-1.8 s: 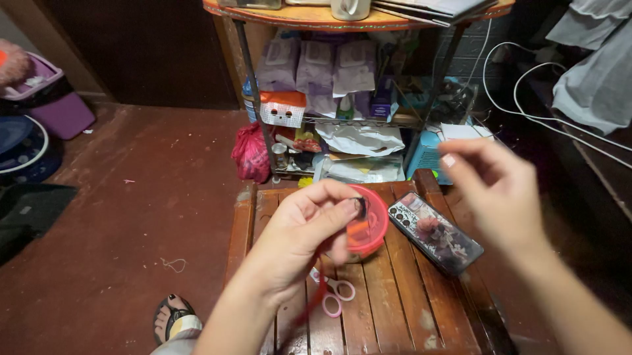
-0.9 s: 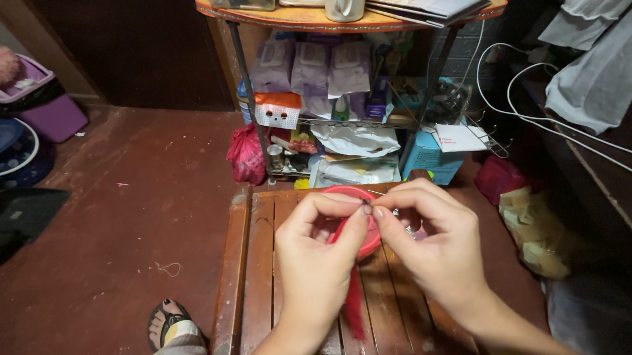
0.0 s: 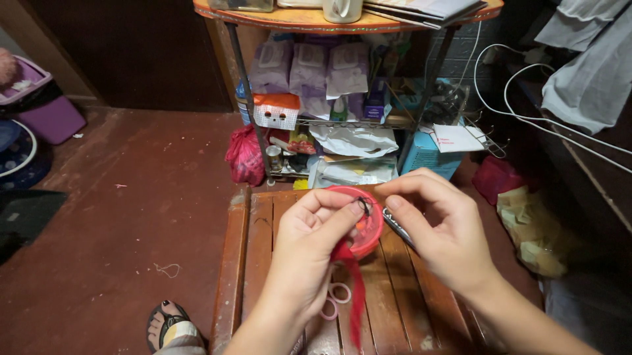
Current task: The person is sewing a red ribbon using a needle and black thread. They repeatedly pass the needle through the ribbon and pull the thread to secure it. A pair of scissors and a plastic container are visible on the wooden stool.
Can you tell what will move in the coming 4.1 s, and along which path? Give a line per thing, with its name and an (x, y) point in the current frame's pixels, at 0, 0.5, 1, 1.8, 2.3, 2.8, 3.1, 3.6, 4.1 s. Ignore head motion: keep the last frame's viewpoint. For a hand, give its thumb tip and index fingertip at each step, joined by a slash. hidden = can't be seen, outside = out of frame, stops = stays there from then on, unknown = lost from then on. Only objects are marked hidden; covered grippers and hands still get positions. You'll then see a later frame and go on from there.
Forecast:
red ribbon: (352, 268) (343, 260) (343, 257) (346, 267) (348, 272) (347, 273) (334, 278) (326, 288) (330, 290)
sewing needle with black thread: (376, 190) (366, 191) (393, 180) (434, 144) (436, 144) (437, 137) (401, 163) (375, 200) (373, 205)
left hand: (355, 207)/(351, 203) (350, 205)/(354, 197) (360, 215)/(369, 208) (366, 220)/(372, 215) (366, 220)/(372, 220) (366, 219)/(370, 217) (358, 210)/(362, 213) (352, 210)/(358, 205) (352, 214)/(357, 213)
right hand: (391, 201)/(381, 191) (373, 217)/(363, 199) (398, 191)/(398, 190) (438, 157)/(439, 156) (442, 155)/(443, 153) (446, 149)/(444, 147) (435, 184)/(413, 172) (403, 206)/(383, 204) (395, 212)/(377, 208)

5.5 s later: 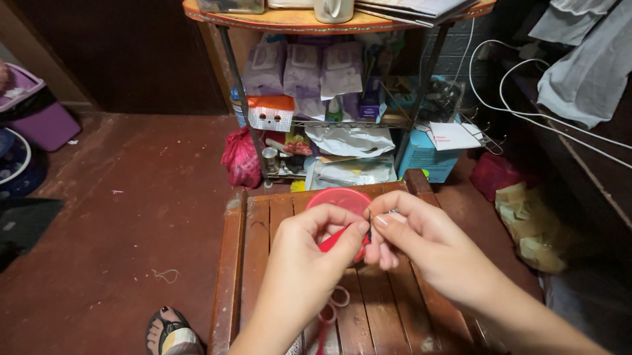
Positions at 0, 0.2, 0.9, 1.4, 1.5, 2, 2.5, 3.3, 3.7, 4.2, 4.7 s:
red ribbon: (334, 240) (321, 313) (292, 324) (247, 348) outside outside outside outside stops
sewing needle with black thread: (369, 219) (368, 224) (392, 186) (408, 179) (405, 180) (432, 175) (447, 159) (310, 265) (348, 220) (407, 166) (417, 162)
left hand: (361, 228)/(363, 231) (361, 231)/(364, 238) (332, 237)/(341, 243) (293, 267)/(303, 266) (292, 272)/(301, 271) (283, 289)/(290, 289) (270, 291)/(279, 291) (292, 276)/(306, 269) (295, 279)/(308, 276) (306, 287)/(316, 287) (304, 285)/(314, 287)
right hand: (382, 217)/(366, 222) (379, 223)/(368, 227) (398, 185)/(397, 200) (416, 173)/(421, 197) (415, 179)/(409, 197) (438, 172)/(423, 173) (449, 158)/(448, 163) (316, 280)/(313, 266) (355, 225)/(350, 221) (414, 168)/(412, 170) (421, 165)/(420, 166)

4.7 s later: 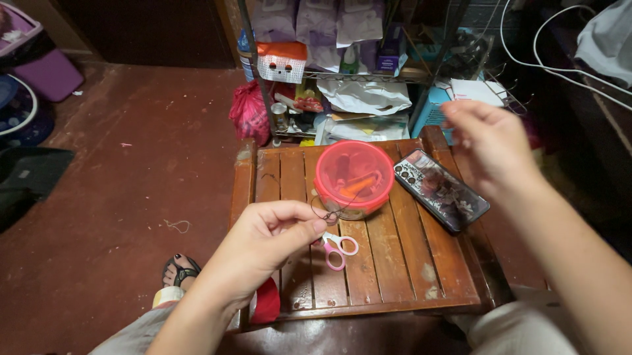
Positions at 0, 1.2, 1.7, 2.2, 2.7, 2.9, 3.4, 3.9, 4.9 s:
red ribbon: (266, 299) (269, 299) (300, 239) (304, 237) (285, 307) (284, 313) (304, 308) (302, 315) (312, 286)
sewing needle with black thread: (442, 106) (374, 155) (409, 124) (430, 111) (427, 111) (428, 107) (430, 106) (433, 103) (384, 154)
left hand: (319, 223)/(329, 227) (322, 226)/(332, 216) (332, 235)/(334, 229) (331, 235)/(335, 230) (339, 249)/(341, 247) (345, 257)/(346, 255) (358, 270)/(356, 267) (364, 256)/(369, 250) (343, 223)/(342, 219)
right hand: (447, 109)/(445, 111) (381, 162)/(375, 159) (414, 125)/(409, 129) (435, 114)/(430, 120) (430, 112)/(427, 118) (431, 111)/(427, 116) (430, 104)/(428, 112) (435, 106)/(433, 111) (409, 159)/(390, 151)

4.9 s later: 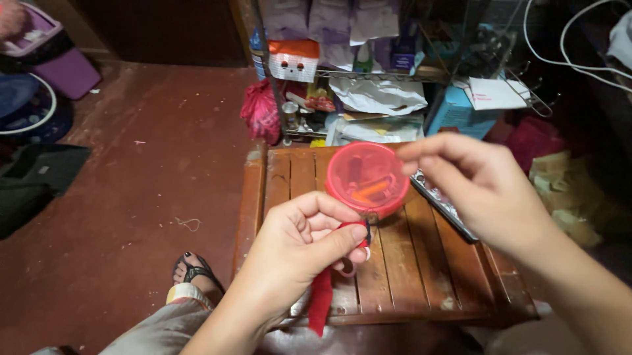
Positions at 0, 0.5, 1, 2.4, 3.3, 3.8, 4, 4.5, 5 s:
red ribbon: (321, 294) (311, 232) (308, 229) (320, 226) (310, 229) (310, 230) (312, 228) (354, 205) (259, 236)
sewing needle with black thread: (398, 158) (365, 216) (359, 220) (361, 216) (362, 220) (363, 219) stops
left hand: (355, 229)/(354, 224) (345, 222)/(341, 218) (344, 217)/(338, 218) (342, 222)/(340, 213) (345, 219)/(339, 214) (347, 219)/(340, 217) (345, 220)/(342, 213) (343, 248)/(350, 216) (349, 231)/(343, 218)
right hand: (425, 163)/(405, 155) (391, 224)/(379, 212) (383, 231)/(372, 223) (382, 232)/(371, 224) (388, 242)/(376, 226) (386, 241)/(377, 226) (387, 239)/(378, 224) (389, 237)/(379, 222) (380, 230)/(370, 222)

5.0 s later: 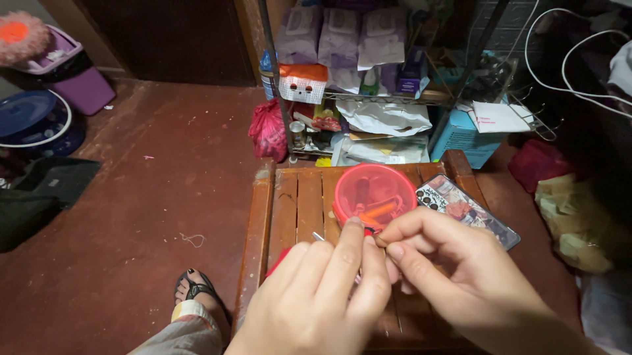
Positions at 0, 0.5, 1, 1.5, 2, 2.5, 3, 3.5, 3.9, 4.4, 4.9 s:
red ribbon: (279, 260) (279, 261) (373, 233) (372, 228) (384, 233) (395, 238) (362, 244) (355, 246) (334, 314) (319, 303) (288, 306)
sewing needle with black thread: (377, 239) (380, 238) (383, 236) (378, 236) (377, 222) (387, 204) (395, 194) (463, 145) (512, 126) (536, 123) (542, 126)
left hand: (369, 258)/(363, 245) (366, 277)/(368, 243) (365, 266)/(368, 231) (362, 265)/(370, 233) (362, 257)/(374, 231) (375, 248)/(376, 238) (388, 244)/(391, 235) (389, 242)/(390, 238) (381, 241)/(382, 233) (358, 242)/(358, 238) (317, 245)/(318, 238)
right hand: (397, 255)/(386, 246) (390, 253)/(383, 247) (392, 243)/(382, 257) (384, 244)/(374, 258) (391, 227)/(376, 221) (397, 206)/(384, 214) (404, 201)/(395, 202) (468, 147)/(461, 161) (513, 120)/(510, 131) (546, 121)/(544, 129) (555, 122)/(550, 130)

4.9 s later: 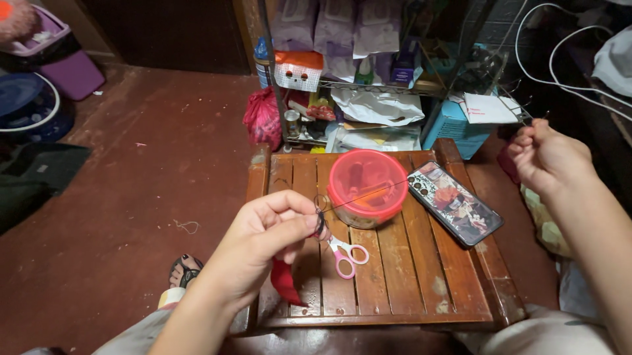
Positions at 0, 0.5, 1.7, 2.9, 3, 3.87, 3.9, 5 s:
red ribbon: (283, 278) (298, 277) (314, 284) (321, 218) (326, 219) (334, 266) (334, 268) (335, 233)
sewing needle with black thread: (525, 118) (381, 174) (455, 123) (361, 195) (360, 197) (403, 167) (404, 167) (412, 182)
left hand: (311, 222)/(312, 217) (325, 216)/(329, 214) (348, 221)/(354, 218) (349, 198)/(343, 197) (352, 201)/(346, 198) (362, 203)/(368, 203) (362, 202)/(367, 205) (378, 221)/(377, 211)
right hand: (538, 115)/(533, 123) (403, 181)/(385, 175) (457, 128)/(455, 130) (363, 220)/(367, 198) (367, 214)/(368, 197) (410, 173)/(413, 164) (411, 172)/(414, 162) (423, 187)/(421, 183)

